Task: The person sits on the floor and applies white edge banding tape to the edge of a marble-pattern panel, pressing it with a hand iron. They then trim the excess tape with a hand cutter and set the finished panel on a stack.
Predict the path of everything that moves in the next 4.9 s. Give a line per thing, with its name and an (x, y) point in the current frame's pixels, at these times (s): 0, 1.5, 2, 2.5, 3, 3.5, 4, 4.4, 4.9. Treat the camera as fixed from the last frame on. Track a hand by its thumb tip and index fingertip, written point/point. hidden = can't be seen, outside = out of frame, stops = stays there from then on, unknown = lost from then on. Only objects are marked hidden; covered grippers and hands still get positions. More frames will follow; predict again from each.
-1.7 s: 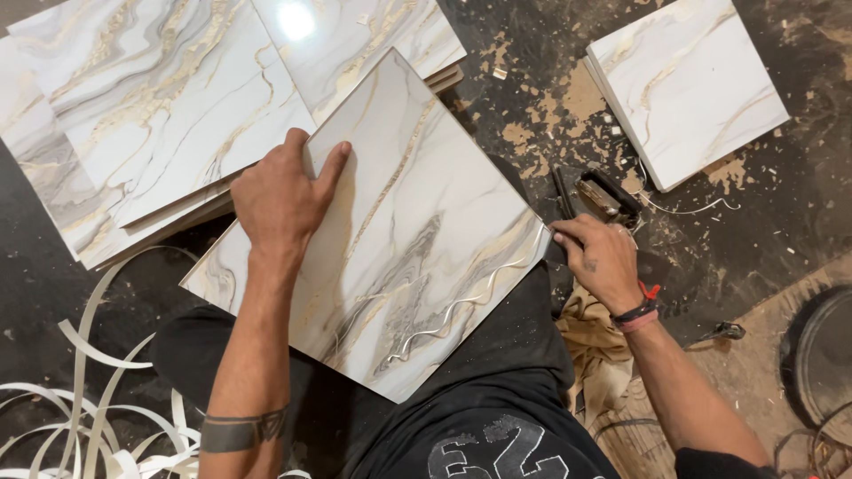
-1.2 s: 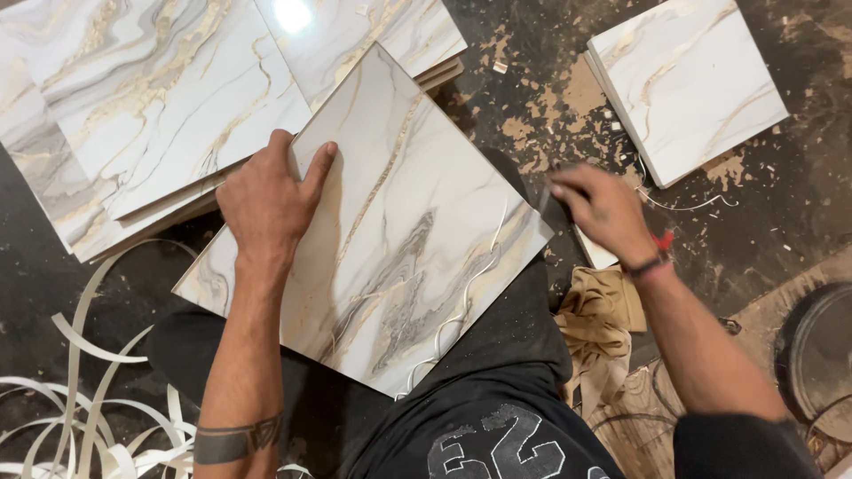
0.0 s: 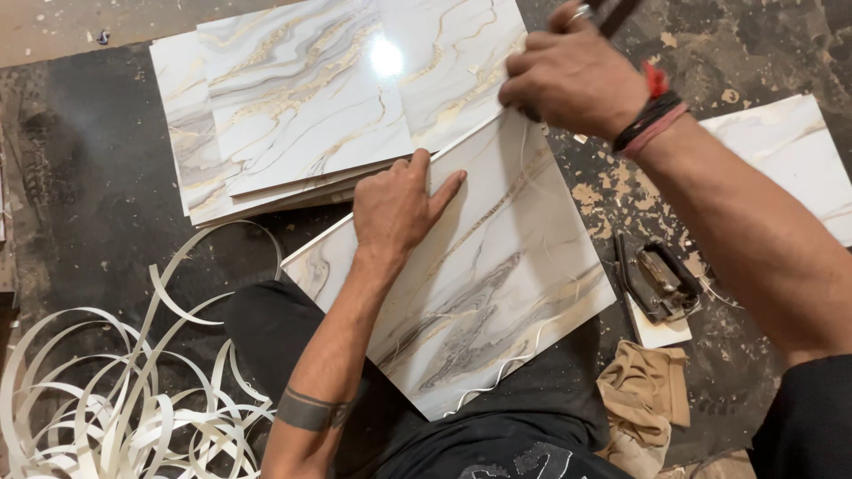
square marble-pattern panel: (459, 266) (410, 283) (415, 297) (399, 290) (376, 295) (365, 292) (370, 300) (362, 304) (516, 203)
flat slotted steel cutter blade: (592, 33) (569, 320) (545, 58) (558, 252) (554, 278) (578, 280) (600, 282) (529, 398) (529, 398)
left hand: (465, 176)/(419, 176) (410, 164)/(392, 179) (415, 177)/(393, 189) (380, 186)/(355, 183) (296, 202)/(281, 206) (303, 208)/(286, 210) (324, 210)/(304, 204) (295, 209)/(281, 216) (403, 128)/(380, 76)
right hand: (513, 103)/(508, 106) (574, 307)/(568, 299) (561, 39)/(553, 33) (558, 267)/(554, 244) (546, 278)/(544, 265) (566, 282)/(591, 268) (605, 272)/(620, 260) (545, 348)/(547, 320) (616, 274)/(622, 253)

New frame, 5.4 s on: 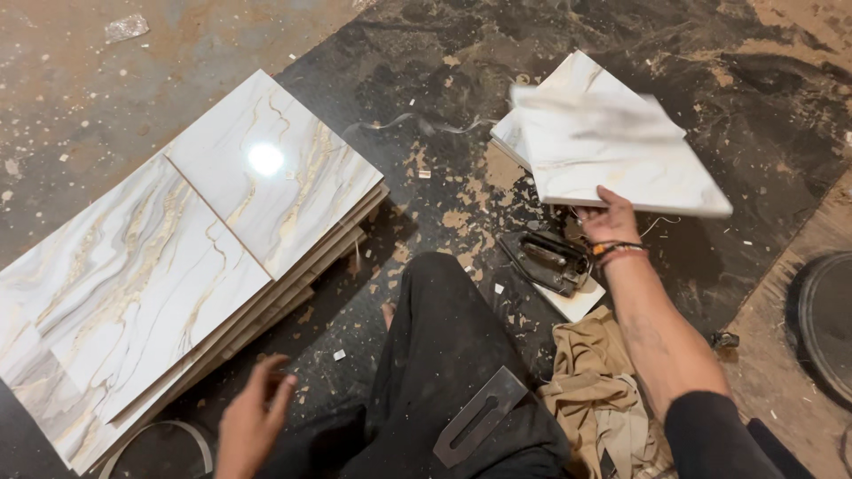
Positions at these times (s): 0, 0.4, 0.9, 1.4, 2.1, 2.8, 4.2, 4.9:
square marble-pattern panel: (615, 153) (611, 129) (468, 198) stops
square marble-pattern panel: (140, 286) (140, 286) (140, 286) (116, 276) (167, 320) (266, 336) (255, 315) (242, 334)
white edge banding tape: (166, 426) (166, 426) (166, 426) (166, 426) outside outside outside (154, 390)
left hand: (292, 378)/(281, 357) (339, 383)/(333, 366) (317, 396)/(305, 384) outside outside (110, 438)/(94, 409) (98, 406)/(100, 401) (296, 255)/(293, 239)
right hand: (598, 180)/(593, 177) (578, 141)/(569, 143) (391, 213)/(393, 203) (248, 329)/(183, 284) (265, 346)/(206, 338) (322, 273)/(300, 256) (320, 220)/(308, 203) (329, 227)/(311, 212)

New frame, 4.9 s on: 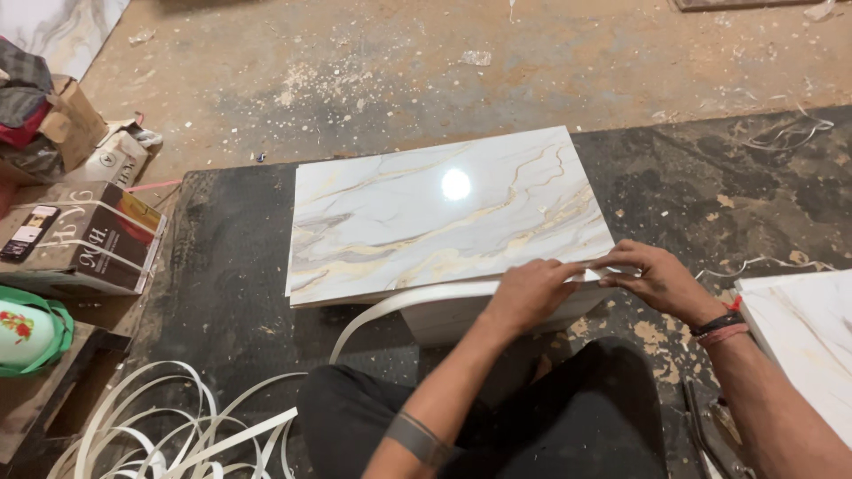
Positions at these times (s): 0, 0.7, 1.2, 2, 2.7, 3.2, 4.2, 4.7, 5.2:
square marble-pattern panel: (486, 309) (512, 297) (502, 302) (507, 302) (515, 304) (507, 310) (519, 320) (532, 312) (542, 309)
metal hand iron with black handle: (712, 428) (728, 423) (728, 359) (614, 264) (615, 263) (587, 271) (619, 279) (659, 272) (484, 291)
white edge banding tape: (399, 302) (418, 289) (403, 297) (394, 294) (377, 300) (382, 303) (354, 344) (348, 348) (340, 357)
left hand: (576, 287)/(577, 274) (578, 277)/(575, 273) (576, 280)/(570, 276) (520, 283)/(523, 277) (481, 289)/(476, 285) (479, 291)/(474, 286) (446, 311)/(443, 306) (437, 303)/(434, 296) (429, 307)/(430, 296)
right hand: (602, 283)/(592, 264) (710, 386)/(739, 393) (734, 306)/(741, 324) (598, 210)/(622, 212) (603, 221)/(615, 218) (577, 223)/(593, 220) (619, 231)/(633, 228) (663, 222)/(678, 220) (467, 244)/(484, 245)

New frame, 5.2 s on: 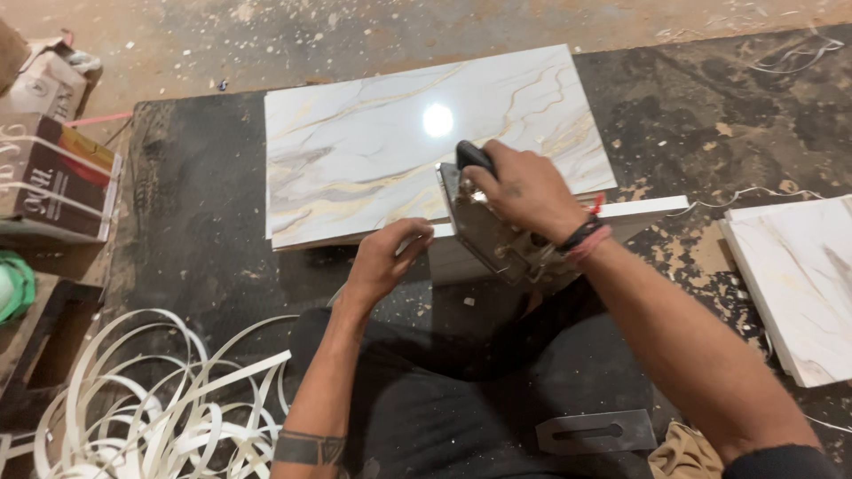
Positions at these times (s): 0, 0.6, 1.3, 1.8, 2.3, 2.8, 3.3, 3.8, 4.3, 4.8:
square marble-pattern panel: (546, 239) (533, 241) (549, 241) (544, 245) (549, 244) (548, 239) (550, 241) (551, 239) (521, 244) (545, 242)
metal hand iron with black handle: (493, 220) (710, 194) (449, 224) (433, 224) (441, 227) (445, 224) (449, 224) (452, 222) (627, 195) (741, 265)
white edge banding tape: (338, 293) (340, 286) (336, 285) (334, 290) (342, 290) (358, 284) (359, 284) (348, 282) (417, 240) (408, 246)
right hand: (470, 170)/(487, 172) (720, 140)/(728, 152) (439, 170)/(460, 168) (439, 170)/(461, 167) (447, 177)/(468, 169) (445, 172)/(467, 166) (444, 174)/(466, 169) (446, 175)/(467, 165) (620, 156)/(639, 150) (713, 243)/(706, 241)

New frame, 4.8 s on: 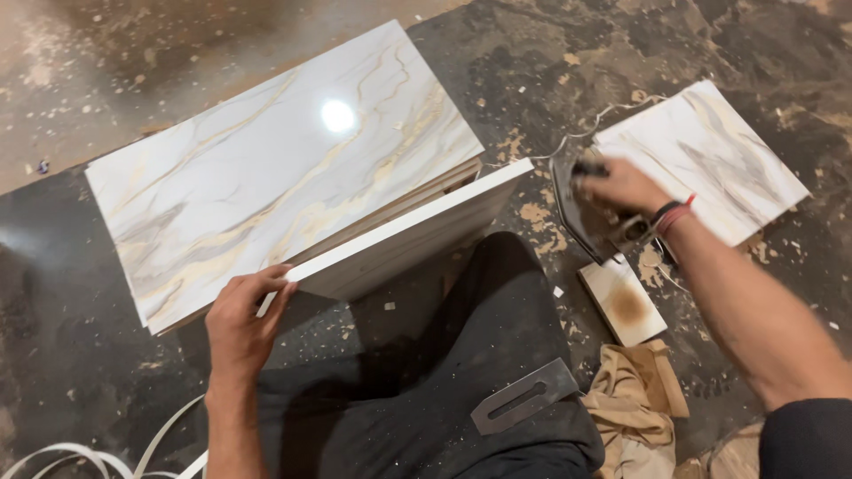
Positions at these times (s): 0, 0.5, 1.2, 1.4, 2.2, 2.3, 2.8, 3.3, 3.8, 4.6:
square marble-pattern panel: (413, 242) (415, 234) (412, 237) (411, 235) (430, 230) (426, 227) (414, 231) (427, 218) (409, 237) (412, 243)
metal hand iron with black handle: (595, 202) (589, 288) stops
white edge banding tape: (266, 301) (271, 298) (268, 300) (267, 301) (244, 345) (244, 349) (243, 349) (243, 350) (248, 354) (246, 358)
left hand: (292, 284)/(283, 282) (294, 282)/(283, 279) (297, 283)/(285, 280) (294, 281)/(285, 281) (302, 280)/(306, 269) (304, 280)/(308, 272) (309, 273)/(303, 252) (302, 279)/(295, 263) (303, 281)/(300, 264) (305, 287)/(303, 269)
right hand: (576, 183)/(572, 181) (590, 255)/(594, 234) (504, 175)/(510, 157) (501, 171)/(500, 156) (245, 272)/(242, 230) (229, 280)/(230, 238) (474, 106)/(458, 128) (254, 307)/(220, 251) (527, 122)/(497, 116) (531, 166)/(543, 162)

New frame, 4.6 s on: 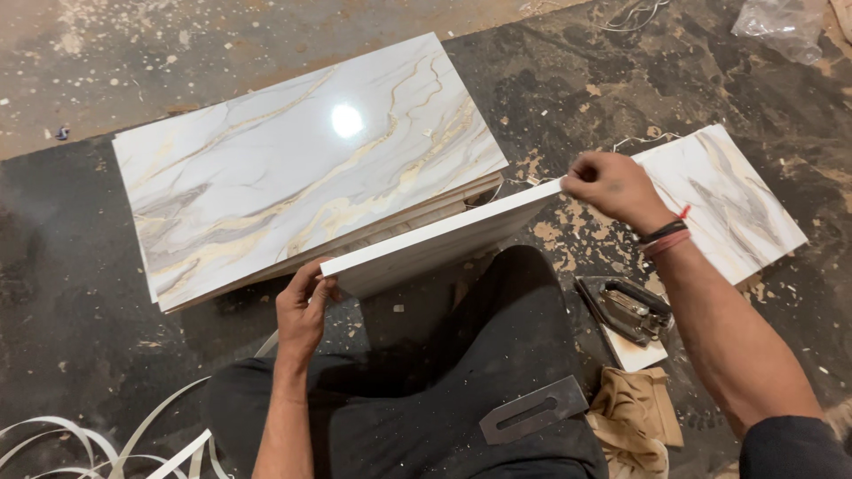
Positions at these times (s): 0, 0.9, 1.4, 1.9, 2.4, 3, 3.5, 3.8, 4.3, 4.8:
square marble-pattern panel: (442, 247) (443, 248) (440, 247) (449, 240) (445, 247) (453, 236) (420, 237) (412, 240) (431, 230) (434, 224)
white edge banding tape: (269, 343) (269, 343) (266, 339) (266, 336) (268, 339) (314, 267) (291, 256) (287, 267) (307, 259) (310, 243)
left hand: (333, 280)/(332, 262) (334, 280)/(334, 262) (334, 277)/(335, 259) (329, 275)/(330, 267) (337, 273)/(334, 255) (327, 270)/(311, 255) (303, 262)/(298, 244) (303, 270)/(294, 255) (447, 216)/(443, 204) (438, 206)/(435, 202)
right hand: (565, 185)/(574, 184) (558, 191)/(545, 190) (509, 151)/(496, 172) (244, 280)/(253, 240) (512, 155)/(500, 158) (371, 244)/(364, 215) (508, 201)/(506, 177) (498, 199)/(496, 180) (491, 200)/(492, 167) (615, 281)/(640, 288)

